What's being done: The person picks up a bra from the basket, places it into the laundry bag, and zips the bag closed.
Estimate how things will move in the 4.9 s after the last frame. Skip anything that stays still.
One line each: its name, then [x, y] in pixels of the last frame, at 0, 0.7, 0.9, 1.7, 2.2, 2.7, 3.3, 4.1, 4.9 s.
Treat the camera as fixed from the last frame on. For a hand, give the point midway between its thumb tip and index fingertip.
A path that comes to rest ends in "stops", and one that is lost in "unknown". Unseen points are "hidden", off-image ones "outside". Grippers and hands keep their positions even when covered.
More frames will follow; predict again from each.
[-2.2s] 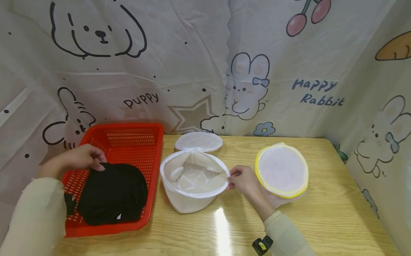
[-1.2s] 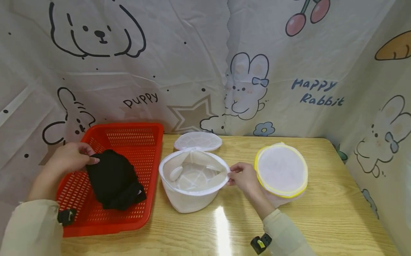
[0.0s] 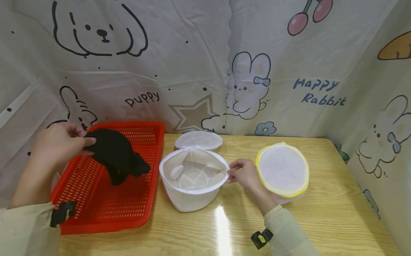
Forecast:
black bra: [116, 153] [145, 141] [156, 144] [184, 156] [190, 161] [196, 164] [199, 172] [197, 171] [192, 162]
white mesh laundry bag: [193, 179] [193, 179] [194, 179] [194, 183] [194, 183] [194, 186] [195, 188] stops
left hand: [92, 141] [125, 127] [139, 130] [171, 144] [183, 149] [192, 158] [201, 159] [192, 167] [201, 175]

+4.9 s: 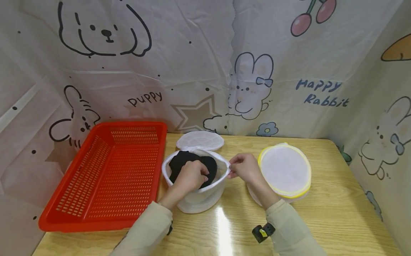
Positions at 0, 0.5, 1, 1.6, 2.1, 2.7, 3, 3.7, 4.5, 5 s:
black bra: [194, 162] [192, 165] [206, 171] [205, 171] [205, 171] [210, 176] [212, 178] [213, 181] [214, 188] [212, 191]
white mesh laundry bag: [199, 187] [201, 186] [206, 184] [206, 183] [207, 183] [210, 185] [212, 186] [210, 187] [211, 189] [210, 191]
left hand: [203, 175] [207, 181] [188, 165] [171, 167] [171, 166] [178, 168] [180, 169] [185, 167] stops
right hand: [224, 165] [225, 162] [231, 161] [235, 163] [231, 157] [215, 162] [218, 165] [207, 170] [209, 174] [212, 178]

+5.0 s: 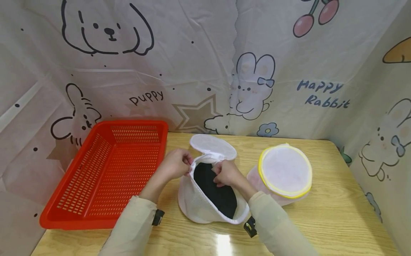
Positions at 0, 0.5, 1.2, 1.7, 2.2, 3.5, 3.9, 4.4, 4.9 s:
white mesh laundry bag: [211, 191] [212, 189] [211, 189] [217, 182] [220, 186] stops
left hand: [186, 165] [180, 164] [177, 166] [179, 173] unknown
right hand: [213, 177] [222, 167] [238, 172] [241, 154] [243, 158] stops

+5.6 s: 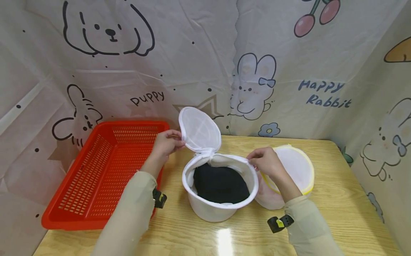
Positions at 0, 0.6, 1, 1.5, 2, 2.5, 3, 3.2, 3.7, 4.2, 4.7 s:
left hand: [181, 139] [181, 142] [181, 146] [181, 149] [181, 153] [182, 156] [184, 159] [184, 161] [188, 164] stops
right hand: [243, 159] [242, 158] [242, 158] [243, 157] [244, 158] [243, 159] [243, 160] [243, 160] [242, 162] [240, 161] [234, 153]

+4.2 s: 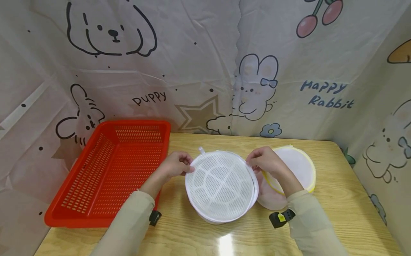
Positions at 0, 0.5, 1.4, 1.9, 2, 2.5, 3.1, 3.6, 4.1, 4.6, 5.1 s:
white mesh laundry bag: [222, 186] [221, 190] [226, 195] [227, 195] [227, 195] [226, 194] [222, 192] [219, 193] [221, 194] [217, 190] [217, 187]
left hand: [190, 165] [192, 165] [200, 167] [201, 166] [201, 167] [196, 166] [191, 166] [191, 161] [196, 164] [188, 162] [184, 164]
right hand: [242, 161] [236, 154] [227, 154] [226, 154] [227, 153] [230, 152] [234, 153] [230, 153] [228, 152] [235, 152] [239, 151]

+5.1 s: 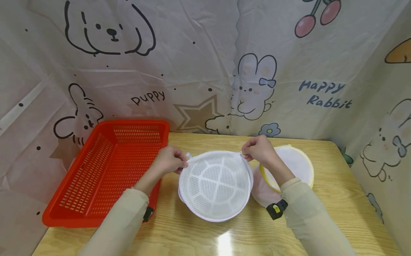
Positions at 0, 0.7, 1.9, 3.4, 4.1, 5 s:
white mesh laundry bag: [216, 186] [219, 186] [217, 186] [218, 182] [223, 180] [223, 182]
left hand: [182, 163] [190, 162] [187, 166] [186, 160] [194, 156] [196, 154]
right hand: [237, 151] [238, 150] [241, 152] [242, 149] [242, 144] [239, 143]

